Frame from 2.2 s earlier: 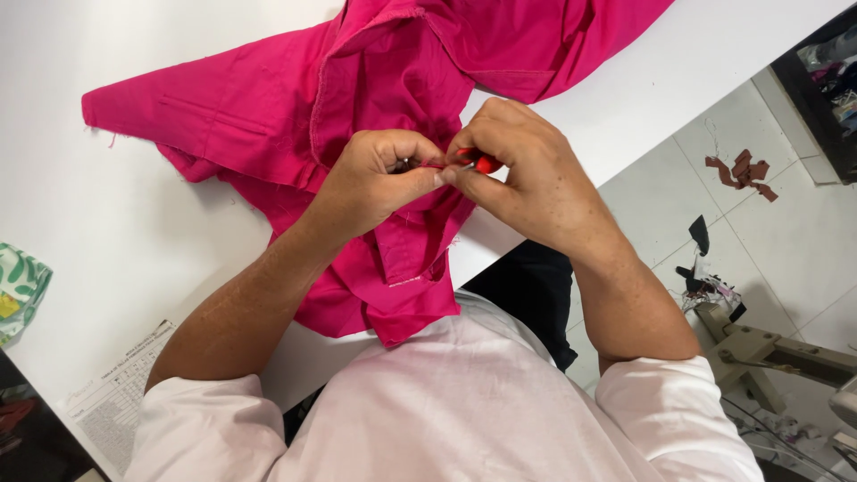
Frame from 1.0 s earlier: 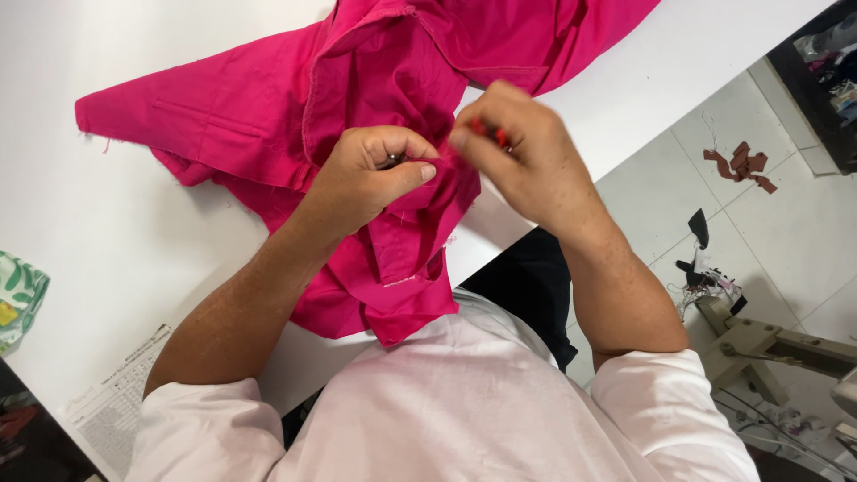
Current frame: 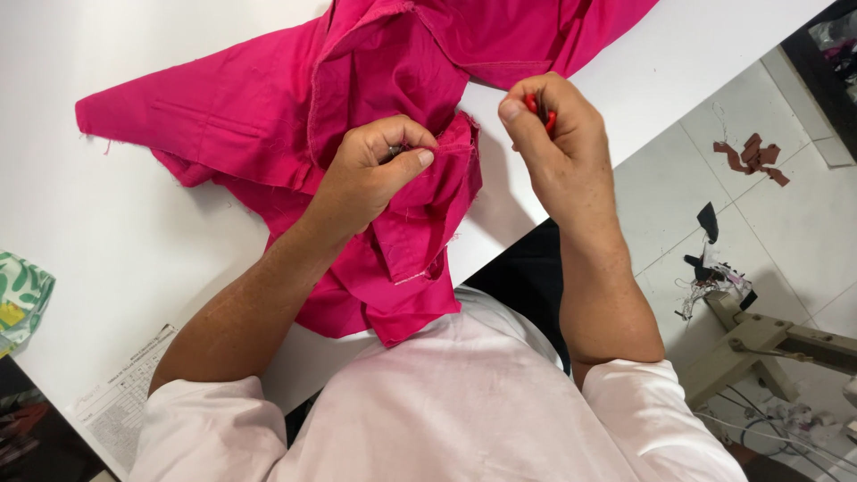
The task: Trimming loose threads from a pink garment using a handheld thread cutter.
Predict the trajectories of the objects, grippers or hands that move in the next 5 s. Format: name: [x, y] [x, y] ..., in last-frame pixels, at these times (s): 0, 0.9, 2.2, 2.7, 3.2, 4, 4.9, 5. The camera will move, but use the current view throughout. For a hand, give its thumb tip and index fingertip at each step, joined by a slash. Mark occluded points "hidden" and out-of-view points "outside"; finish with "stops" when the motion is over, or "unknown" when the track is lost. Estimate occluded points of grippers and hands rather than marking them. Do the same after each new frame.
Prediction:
pink garment: [386, 92] [384, 93] [382, 107] [371, 126] [411, 125] [389, 55] [414, 65] [406, 62]
red thread cutter: [541, 111] [531, 130] [477, 139] [458, 205] [498, 58] [513, 93] [502, 147] [499, 151]
left hand: [427, 165]/[437, 153] [431, 160]/[431, 161] [367, 173]/[355, 199] [402, 199]/[414, 173] [408, 158]/[441, 119] [332, 29]/outside [411, 86]/[425, 98] [442, 132]/[442, 131]
right hand: [508, 107]/[502, 113] [500, 125]/[495, 132] [437, 152]/[427, 133] [413, 223]/[405, 193] [470, 103]/[426, 54] [474, 109]/[466, 65] [466, 153]/[462, 131] [463, 156]/[461, 141]

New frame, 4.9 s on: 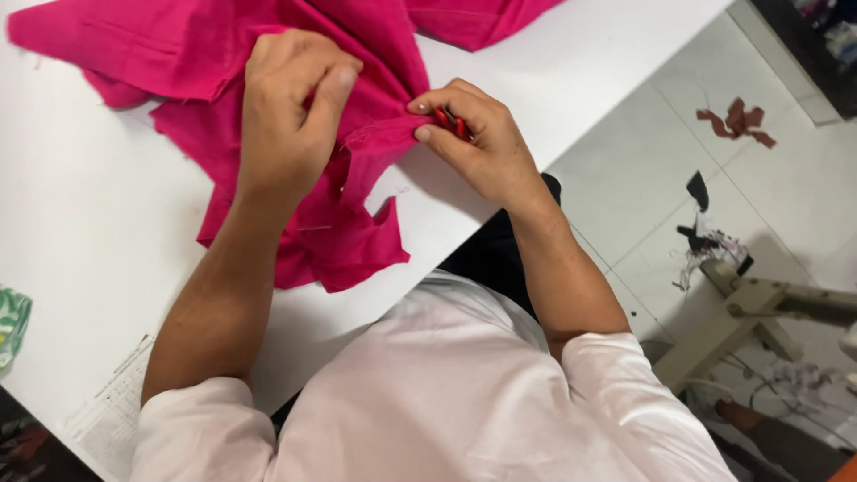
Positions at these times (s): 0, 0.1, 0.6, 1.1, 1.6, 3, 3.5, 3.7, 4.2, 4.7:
pink garment: [355, 47] [343, 43] [352, 53] [341, 14] [346, 43] [321, 78] [331, 74] [334, 75] [328, 78] [335, 81]
red thread cutter: [451, 122] [449, 126] [446, 124] [434, 137] [441, 135] [441, 112] [427, 173] [423, 172] [484, 147] [437, 162]
left hand: [344, 65]/[363, 78] [384, 110]/[386, 110] [336, 56]/[337, 81] [391, 62]/[394, 81] [380, 107]/[364, 116] [375, 184]/[361, 166] [389, 187]/[393, 155] [383, 164]/[386, 155] [376, 146]/[380, 138] [368, 146]/[385, 170]
right hand: [416, 132]/[409, 110] [413, 135]/[408, 119] [409, 132]/[407, 120] [400, 148]/[402, 141] [409, 145]/[409, 139] [405, 121]/[401, 91] [386, 176]/[404, 157] [392, 164]/[398, 168] [453, 141]/[453, 150] [397, 145]/[402, 153]

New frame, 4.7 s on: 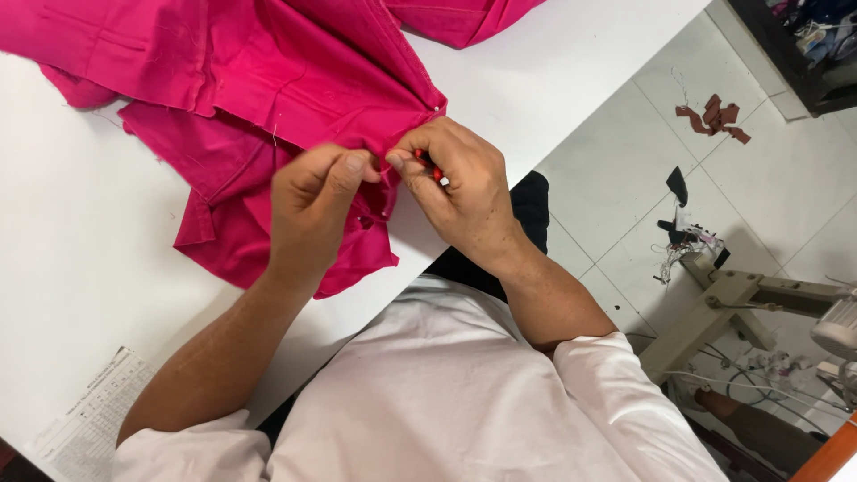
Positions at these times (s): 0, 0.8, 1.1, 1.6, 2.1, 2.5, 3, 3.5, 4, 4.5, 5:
pink garment: [324, 83] [306, 64] [276, 72] [283, 64] [281, 70] [281, 68] [281, 72] [287, 71] [291, 71] [290, 68] [282, 72]
red thread cutter: [431, 167] [593, 44] outside [395, 159] [473, 104] [416, 128] [424, 166] [447, 154] [432, 154] [401, 165] [418, 150]
left hand: [359, 150]/[377, 174] [312, 131]/[293, 169] [299, 126]/[295, 157] [327, 163]/[320, 111] [325, 140]/[327, 128] [327, 145]/[330, 141] [323, 135]/[327, 124] [322, 133]/[325, 119] [323, 136]/[327, 123] [339, 146]/[333, 123] [344, 149]/[331, 123]
right hand: [390, 150]/[395, 158] outside/[551, 44] outside [360, 141]/[346, 124] [421, 76]/[438, 105] [368, 144]/[366, 132] [372, 154]/[390, 144] [412, 132]/[408, 136] [396, 129]/[396, 137] [373, 128]/[367, 134] [399, 129]/[390, 141]

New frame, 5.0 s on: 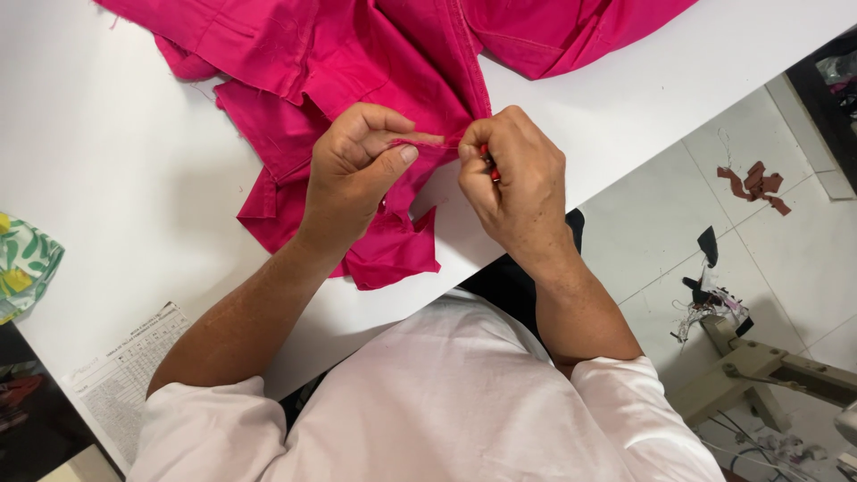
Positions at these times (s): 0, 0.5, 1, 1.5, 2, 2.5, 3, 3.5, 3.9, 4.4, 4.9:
red thread cutter: [489, 163] [519, 92] [486, 148] [536, 75] [525, 113] [545, 136] [545, 147] [562, 153] [538, 157] [511, 167] [566, 128]
left hand: [420, 151]/[413, 126] [412, 146]/[416, 137] [429, 160]/[419, 128] [423, 161]/[419, 131] [432, 174]/[430, 143] [428, 167]/[426, 137] [432, 168]/[440, 159] [430, 171]/[435, 155] [429, 170]/[434, 159] [428, 161]/[429, 155] [424, 160]/[426, 157]
right hand: [474, 141]/[465, 151] [507, 56]/[508, 80] [459, 148]/[455, 147] [472, 63]/[521, 89] [475, 107]/[484, 117] [477, 150]/[484, 123] [502, 123]/[503, 137] [514, 131]/[517, 141] [499, 130]/[490, 133] [468, 156]/[459, 124] [532, 101]/[527, 118]

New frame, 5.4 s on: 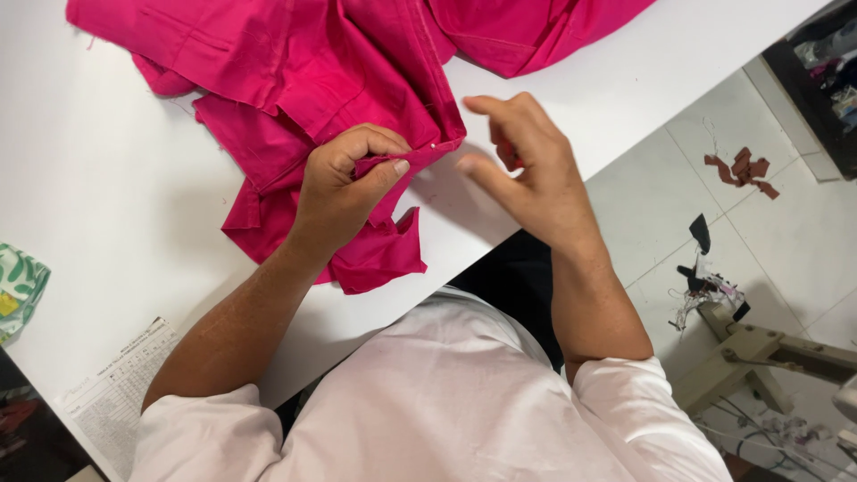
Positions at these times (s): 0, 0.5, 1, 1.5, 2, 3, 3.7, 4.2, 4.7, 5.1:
pink garment: [359, 80] [370, 85] [368, 79] [376, 71] [356, 69] [366, 113] [362, 116] [356, 101] stops
red thread cutter: [514, 157] [509, 171] [531, 161] [484, 164] [478, 157] [512, 167] [488, 163] [467, 150] [461, 152] [460, 155]
left hand: [404, 163]/[406, 162] [426, 176]/[430, 150] [460, 143]/[463, 149] [465, 132]/[466, 136] [493, 91]/[482, 109] [437, 261]/[399, 199] [414, 176]/[403, 177] [400, 169]/[406, 169] stops
right hand: [457, 157]/[466, 104] [468, 151]/[473, 172] [493, 171]/[509, 137] [471, 178]/[465, 136] [473, 167]/[470, 154] [479, 164]/[463, 133] [448, 162]/[456, 172] [435, 151]/[438, 164] [431, 151]/[429, 161] [430, 151]/[428, 161]

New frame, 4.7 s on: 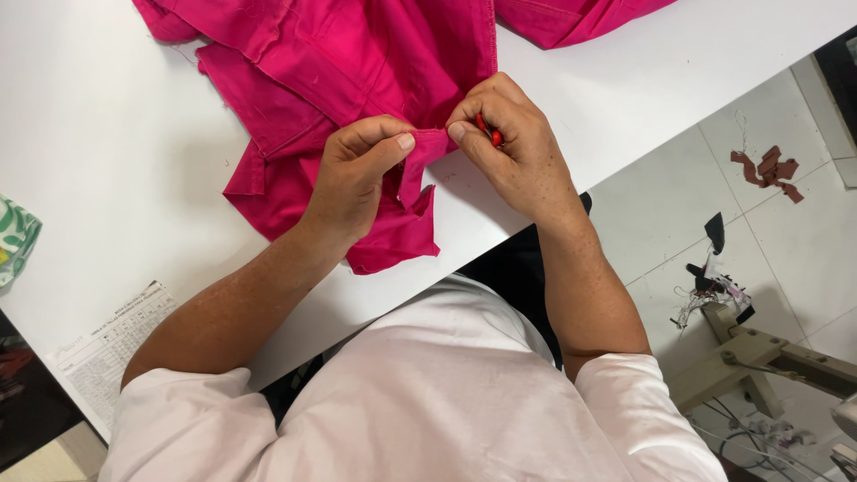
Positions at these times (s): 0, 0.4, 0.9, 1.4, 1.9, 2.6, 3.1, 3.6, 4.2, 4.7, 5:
red thread cutter: [489, 130] [487, 133] [496, 160] [450, 162] stops
left hand: [412, 140]/[417, 145] [413, 145]/[424, 143] [409, 144]/[416, 142] [420, 151]/[426, 147] [422, 150]/[429, 146] [422, 152]/[429, 151] [422, 151]/[429, 150] [421, 151]/[427, 147] [421, 149]/[427, 146] [420, 149]/[427, 146] [427, 155]/[431, 148]
right hand: [455, 126]/[451, 137] [454, 126]/[450, 137] [477, 174]/[469, 138] [437, 175]/[436, 159] [438, 169]/[437, 153] stops

